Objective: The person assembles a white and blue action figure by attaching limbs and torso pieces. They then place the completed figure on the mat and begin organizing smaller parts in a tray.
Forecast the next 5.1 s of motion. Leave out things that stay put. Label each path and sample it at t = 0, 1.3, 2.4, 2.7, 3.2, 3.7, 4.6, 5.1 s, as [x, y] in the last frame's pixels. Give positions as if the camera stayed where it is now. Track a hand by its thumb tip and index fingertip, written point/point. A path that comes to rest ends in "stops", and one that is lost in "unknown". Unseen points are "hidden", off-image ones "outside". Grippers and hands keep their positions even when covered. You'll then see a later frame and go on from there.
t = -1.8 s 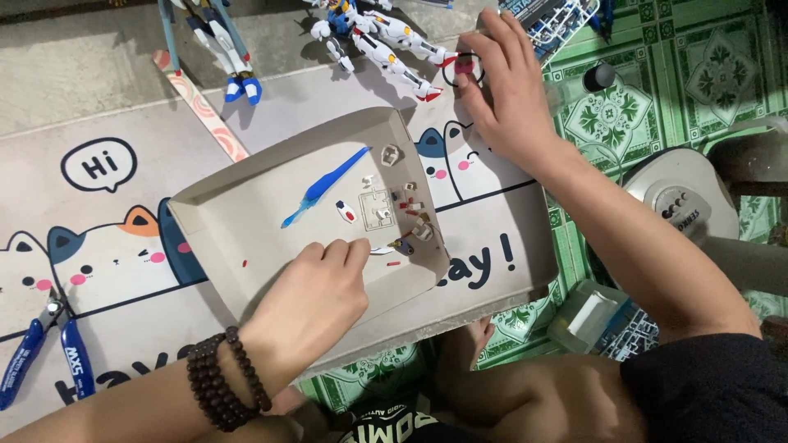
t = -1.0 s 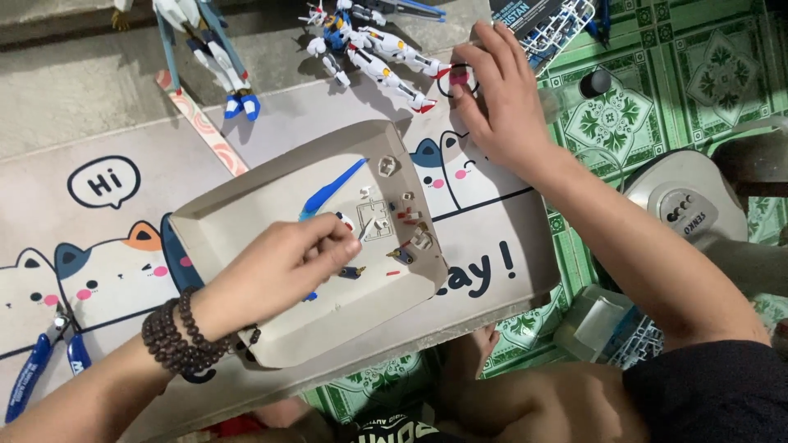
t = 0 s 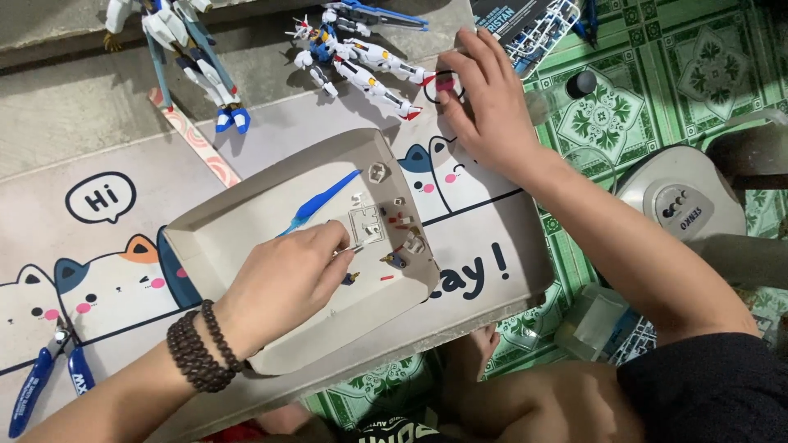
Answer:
thin white pointed model part: [358, 246] [342, 254] [345, 252] [344, 253] [346, 252] [345, 251] [348, 248] [352, 251]
left hand: [345, 257]/[336, 251] [308, 265]/[318, 253] [337, 269]/[318, 271] [338, 270]/[316, 274] [341, 270]/[320, 273] [342, 270]/[320, 275] [344, 268]/[325, 269] [346, 267]/[323, 268]
right hand: [444, 94]/[442, 57] [447, 103]/[448, 62] outside outside/[462, 13] outside/[467, 10] outside/[465, 13] outside outside

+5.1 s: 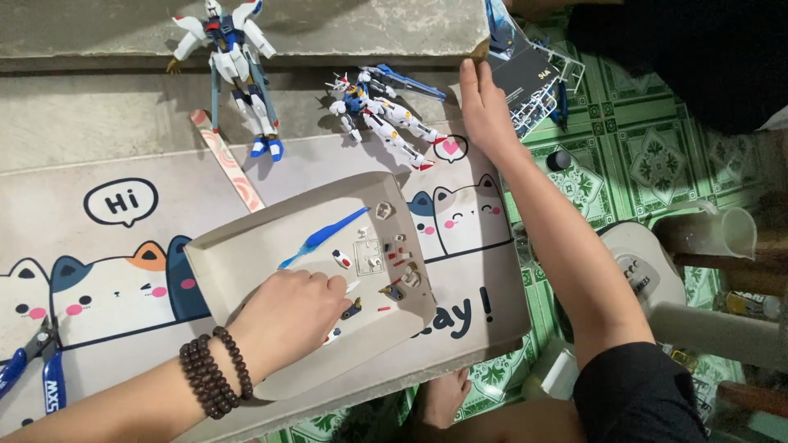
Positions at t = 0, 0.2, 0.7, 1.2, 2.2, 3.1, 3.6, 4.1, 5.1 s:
thin white pointed model part: [352, 285] [352, 287] [352, 288] [352, 288] [353, 290] [352, 291] [352, 291] [352, 294] [352, 303]
left hand: [345, 301]/[322, 300] [346, 302]/[322, 303] [345, 303]/[323, 303] [347, 303]/[323, 303] [346, 305]/[322, 304] [346, 304]/[322, 305] [346, 304]/[321, 304] [344, 308]/[321, 306] [335, 317]/[317, 318]
right hand: [466, 68]/[464, 76] [467, 67]/[464, 79] [468, 67]/[465, 78] [468, 68]/[464, 76] [467, 69]/[464, 79] [466, 69]/[464, 85] [466, 69]/[463, 84] [467, 69]/[464, 84] [388, 214]/[395, 206]

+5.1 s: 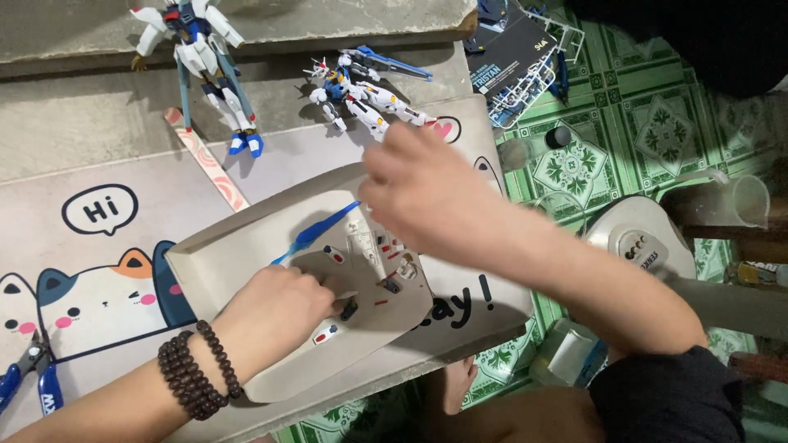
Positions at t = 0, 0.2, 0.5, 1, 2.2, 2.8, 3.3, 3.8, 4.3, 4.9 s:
right hand: [373, 204]/[381, 195] [379, 212]/[370, 193] [368, 210]/[361, 200] [353, 234]/[354, 221] [353, 240]/[351, 228] [366, 240]/[365, 221] [370, 230]/[359, 217] [364, 220]/[351, 211] [364, 228]/[349, 216] [375, 231]/[367, 224]

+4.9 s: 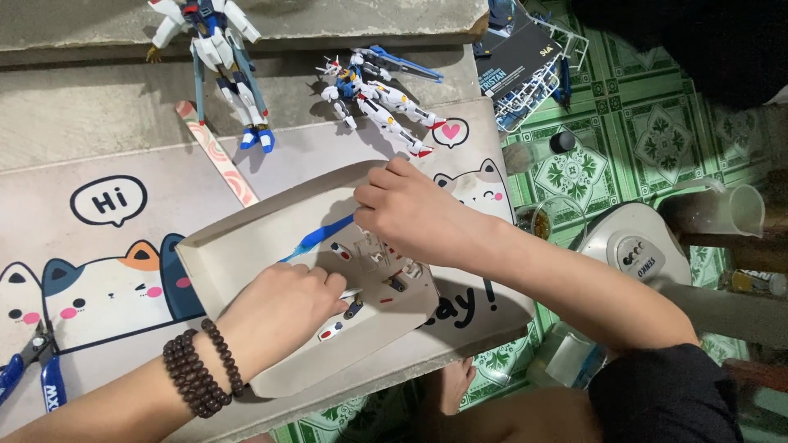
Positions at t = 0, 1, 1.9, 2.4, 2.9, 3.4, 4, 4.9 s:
right hand: [381, 227]/[374, 220] [377, 230]/[364, 222] [357, 233]/[365, 220] [350, 229]/[365, 220] [345, 230]/[363, 219] [346, 221]/[358, 208] [345, 224]/[360, 215] [363, 229]/[353, 218]

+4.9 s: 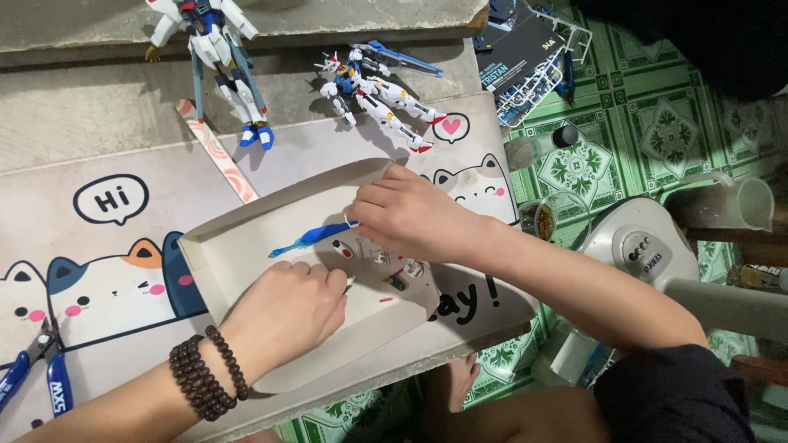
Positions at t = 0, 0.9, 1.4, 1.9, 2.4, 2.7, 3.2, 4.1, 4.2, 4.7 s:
right hand: [362, 226]/[352, 215] [365, 223]/[383, 228] [361, 205]/[376, 206] [366, 210]/[374, 206] [369, 209]/[362, 201] [372, 205]/[358, 198] [361, 213]/[356, 205] [362, 209]/[359, 204] [362, 209]/[359, 204] [370, 213]/[363, 206]

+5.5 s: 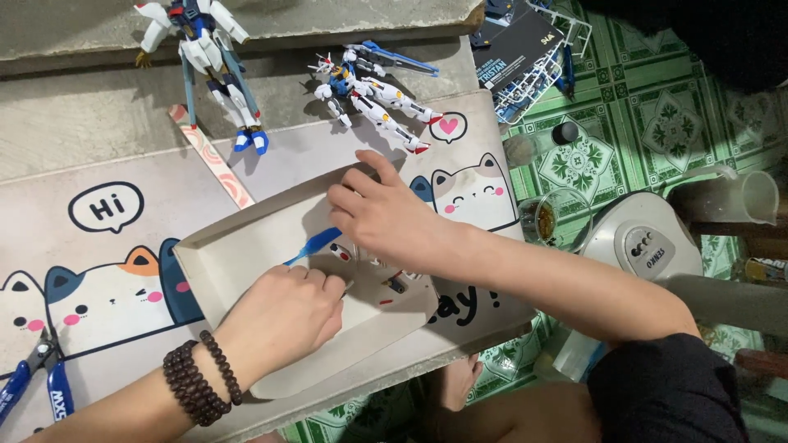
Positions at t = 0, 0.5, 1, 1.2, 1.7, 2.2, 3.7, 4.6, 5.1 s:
long translucent blue blade piece: [323, 240] [326, 229] [327, 227] [323, 222] [330, 208] stops
thin white pointed model part: [348, 285] [337, 269] [336, 268] [338, 264] [339, 265] [336, 271] [338, 265] [339, 261] [331, 265]
white oval armor piece with red spot: [340, 252] [340, 252] [340, 252] [340, 252] [340, 252] hidden [354, 191] [348, 177] [300, 194]
left hand: [337, 301]/[321, 299] [332, 279]/[312, 274] [333, 277]/[312, 272] [332, 276]/[312, 272] [334, 280]/[309, 280] [333, 285]/[304, 283] [333, 277]/[310, 276] [337, 272]/[310, 276] [312, 270]/[310, 269]
right hand: [353, 222]/[347, 218] [356, 212]/[354, 204] [352, 220]/[353, 205] [349, 215]/[355, 206] [352, 215]/[351, 208] [356, 241]/[343, 244] [347, 205]/[347, 189] [363, 183]/[338, 170] [356, 213]/[341, 209]

